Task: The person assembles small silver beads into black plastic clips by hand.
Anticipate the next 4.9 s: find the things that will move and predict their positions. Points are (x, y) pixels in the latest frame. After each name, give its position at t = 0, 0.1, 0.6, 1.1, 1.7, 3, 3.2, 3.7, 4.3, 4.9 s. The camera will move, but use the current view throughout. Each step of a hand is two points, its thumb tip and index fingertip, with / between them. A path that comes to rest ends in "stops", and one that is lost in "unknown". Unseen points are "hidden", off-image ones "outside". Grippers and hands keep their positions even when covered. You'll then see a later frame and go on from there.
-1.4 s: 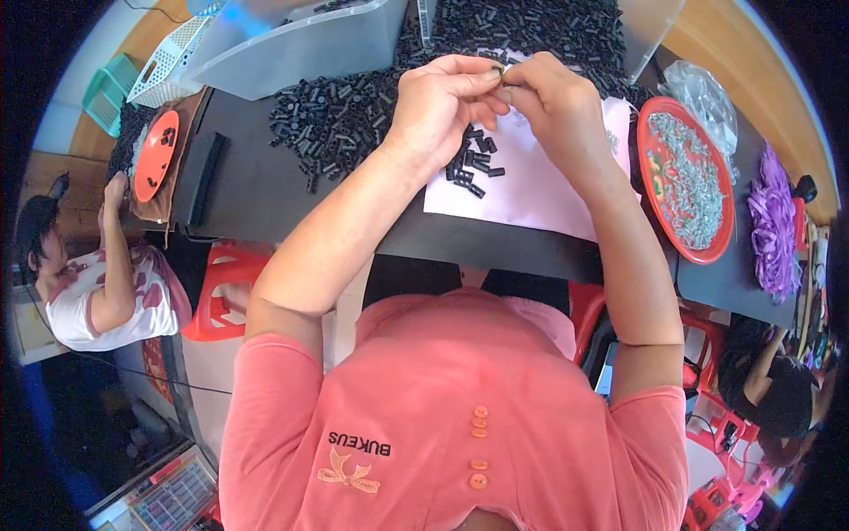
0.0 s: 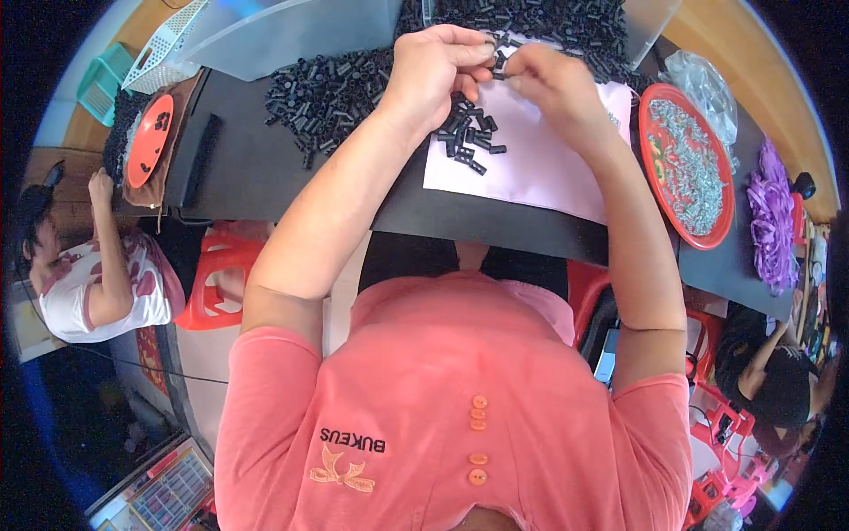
small black plastic clip: (492, 52) (501, 56) (518, 56) (517, 60) (515, 70) (509, 54) (511, 54) (516, 64) (516, 58) (524, 69)
left hand: (488, 46)/(489, 44) (496, 51)/(495, 49) (508, 62)/(512, 55) (514, 67)/(515, 63) (517, 77)/(513, 71) (506, 59)/(507, 57) (509, 61)/(507, 58) (509, 65)/(511, 65) (509, 63)/(512, 65) (517, 61)/(520, 68)
right hand: (516, 84)/(517, 78) (523, 73)/(523, 66) (539, 52)/(528, 45) (532, 57)/(523, 48) (528, 59)/(524, 54) (526, 50)/(525, 44) (525, 51)/(525, 45) (525, 54)/(523, 47) (505, 69)/(515, 51) (499, 70)/(524, 57)

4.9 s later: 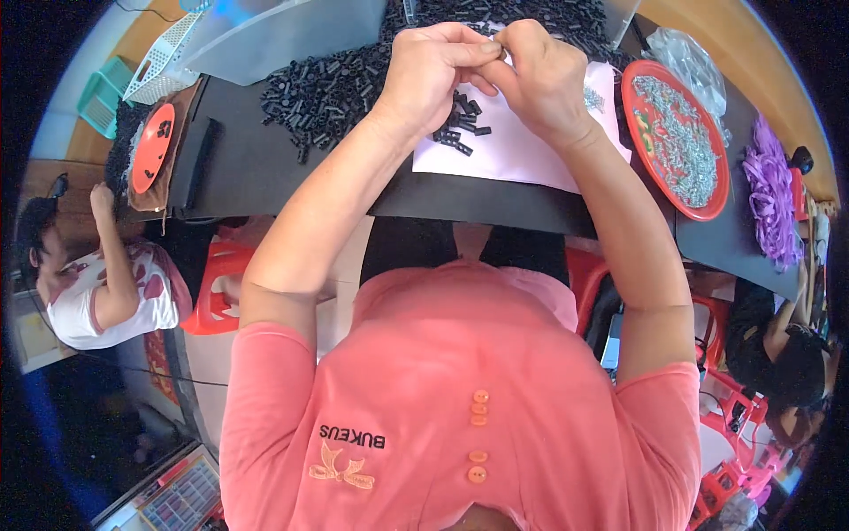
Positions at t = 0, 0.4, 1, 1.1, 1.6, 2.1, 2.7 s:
small black plastic clip: hidden hidden hidden hidden (497, 25) (501, 29) (502, 52)
left hand: (494, 45)/(498, 53) outside (505, 78)/(499, 72) (500, 56)/(497, 57) (484, 20)/(496, 29) (471, 100)/(474, 93) (490, 45)/(496, 48)
right hand: (478, 56)/(500, 41) (543, 4)/outside (538, 21)/(546, 22) (530, 29)/(534, 27) (501, 33)/(505, 26) (513, 34)/(513, 31) (502, 41)/(498, 39)

